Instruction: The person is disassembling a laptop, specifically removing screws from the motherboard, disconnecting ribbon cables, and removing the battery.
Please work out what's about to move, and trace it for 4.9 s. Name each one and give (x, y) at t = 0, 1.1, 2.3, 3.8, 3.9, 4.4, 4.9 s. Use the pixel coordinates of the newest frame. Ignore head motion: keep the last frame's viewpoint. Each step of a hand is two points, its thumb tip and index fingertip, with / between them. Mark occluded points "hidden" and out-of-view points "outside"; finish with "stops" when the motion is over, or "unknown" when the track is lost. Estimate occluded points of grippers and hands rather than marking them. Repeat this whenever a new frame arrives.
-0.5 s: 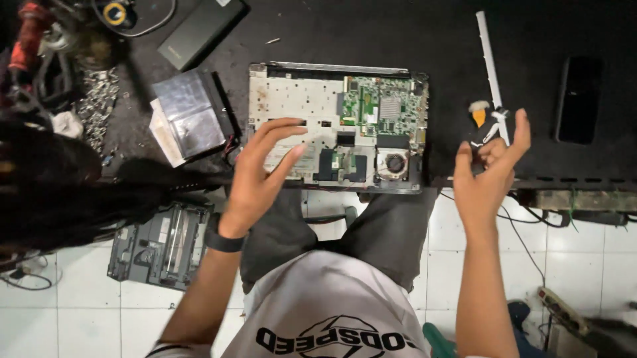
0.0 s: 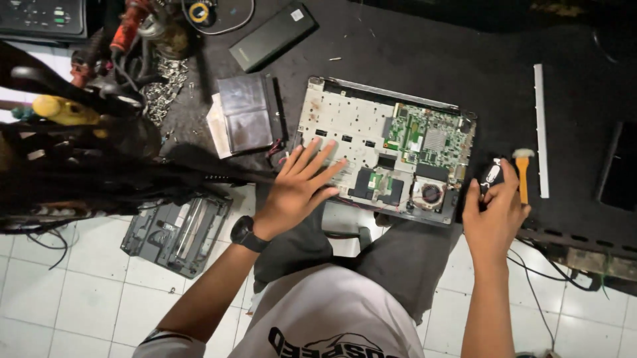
flat black laptop battery: (250, 112) (246, 113) (411, 219) (337, 156) (337, 156) (336, 157) (352, 160)
left hand: (337, 189)/(345, 161) (215, 131)/(256, 101) (363, 214)/(353, 172) (298, 184)/(290, 154) (301, 188)/(292, 155) (303, 179)/(293, 148) (367, 162)/(364, 129)
right hand: (477, 185)/(503, 162) (471, 187)/(495, 166) (436, 228)/(432, 210) (362, 144)/(364, 145) (360, 143)/(367, 139) (369, 159)/(380, 137) (399, 161)/(403, 153)

